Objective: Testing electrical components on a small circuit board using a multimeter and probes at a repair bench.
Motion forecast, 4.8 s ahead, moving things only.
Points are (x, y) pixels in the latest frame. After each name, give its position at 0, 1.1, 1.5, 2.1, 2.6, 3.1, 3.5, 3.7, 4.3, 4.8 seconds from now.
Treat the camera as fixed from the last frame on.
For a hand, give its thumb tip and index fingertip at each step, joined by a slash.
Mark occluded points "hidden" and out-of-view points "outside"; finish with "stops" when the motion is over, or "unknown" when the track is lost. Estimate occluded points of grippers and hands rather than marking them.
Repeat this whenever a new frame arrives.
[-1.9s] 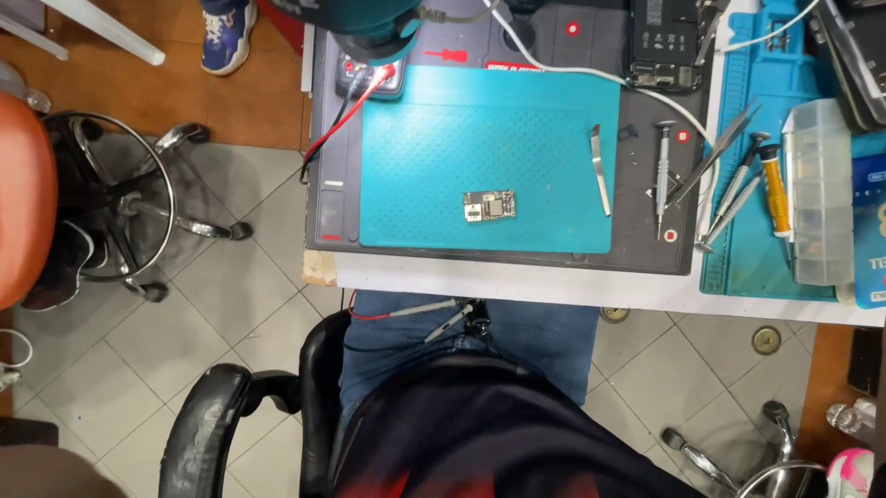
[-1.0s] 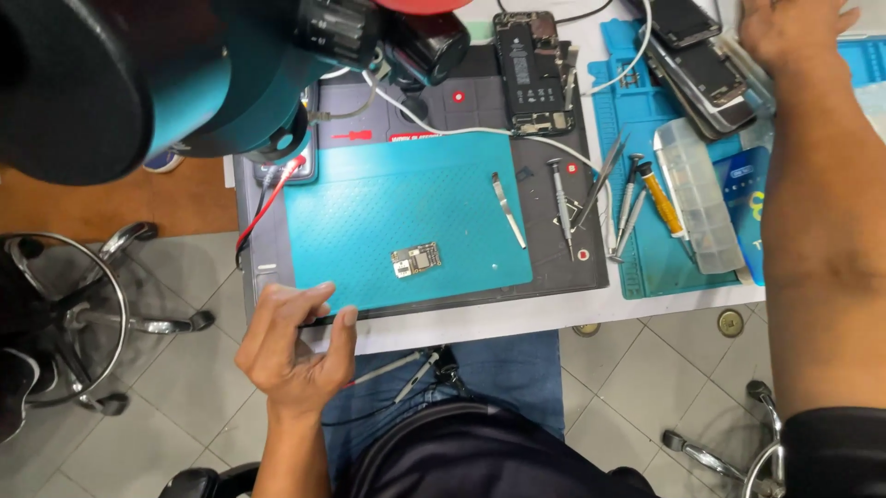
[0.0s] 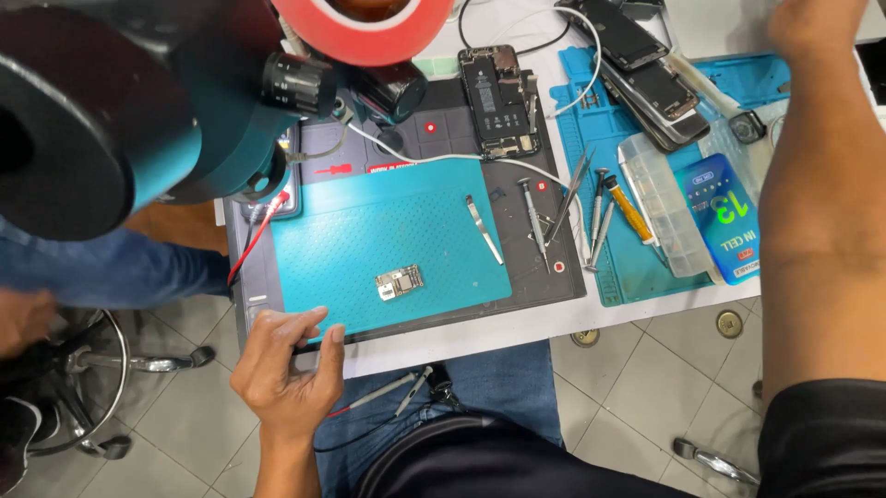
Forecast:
left hand: (336, 325)/(324, 317) (328, 315)/(319, 310) (332, 315)/(320, 310) (330, 316)/(323, 308) (330, 316)/(322, 311) (336, 318)/(325, 315) (338, 324)/(329, 319) (346, 321)/(330, 312) (404, 301)/(376, 270) (413, 305)/(381, 273)
right hand: (775, 5)/outside (826, 1)/outside outside outside outside unknown

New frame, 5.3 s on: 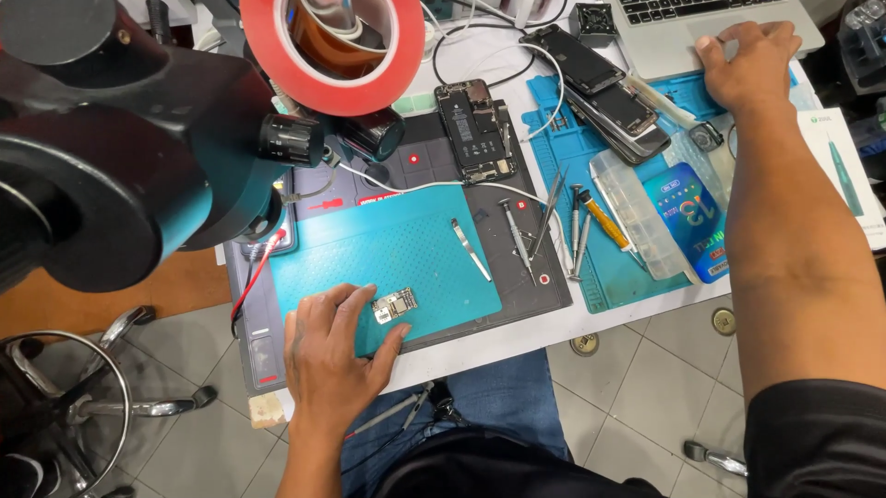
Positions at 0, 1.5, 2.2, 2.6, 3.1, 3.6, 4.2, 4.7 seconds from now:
grey multimeter probe with red lead: (389, 411) (389, 411) (389, 411) (385, 410) (378, 492) outside (283, 430) (306, 398)
grey multimeter probe with black lead: (417, 407) (417, 407) (417, 407) (419, 416) (423, 432) (431, 461) (463, 363) (458, 403)
left hand: (404, 322)/(371, 293) (377, 332)/(365, 299) (234, 367)/(189, 356) (236, 355)/(220, 322) (223, 413)/(207, 399) (373, 495)/(381, 472) (317, 386)/(300, 392) (341, 351)/(330, 364)
right hand: (702, 40)/(722, 39) (432, 305)/(436, 278) (429, 457)/(419, 428) (407, 411)/(404, 398) (408, 475)/(391, 447) (408, 483)/(409, 415) (484, 385)/(461, 353) (408, 357)/(416, 348)

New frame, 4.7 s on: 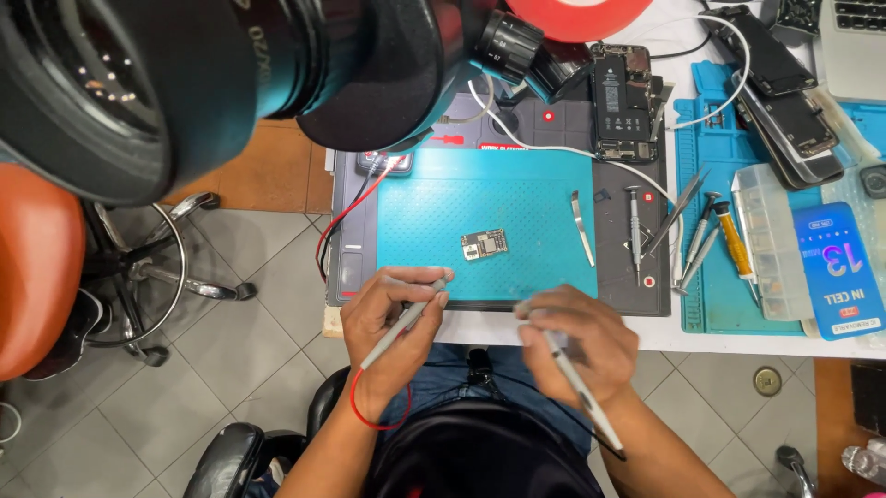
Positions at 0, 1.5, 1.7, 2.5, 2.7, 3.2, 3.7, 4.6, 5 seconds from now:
grey multimeter probe with red lead: (401, 325) (406, 334) (407, 333) (424, 306) stops
grey multimeter probe with black lead: (574, 380) (518, 359) (518, 359) (564, 339) (565, 338) (565, 335) (574, 304) (573, 287) (569, 292)
left hand: (444, 290)/(434, 300) (452, 295)/(441, 306) (452, 296)/(439, 308) (458, 270)/(455, 277) stops
right hand: (516, 318)/(526, 311) (469, 304)/(475, 303) (468, 304)/(475, 304) (521, 278)/(529, 285) (521, 276)/(531, 287) (521, 276)/(530, 283) (524, 261)/(540, 264) (522, 248)/(538, 252) (517, 250)/(529, 257)

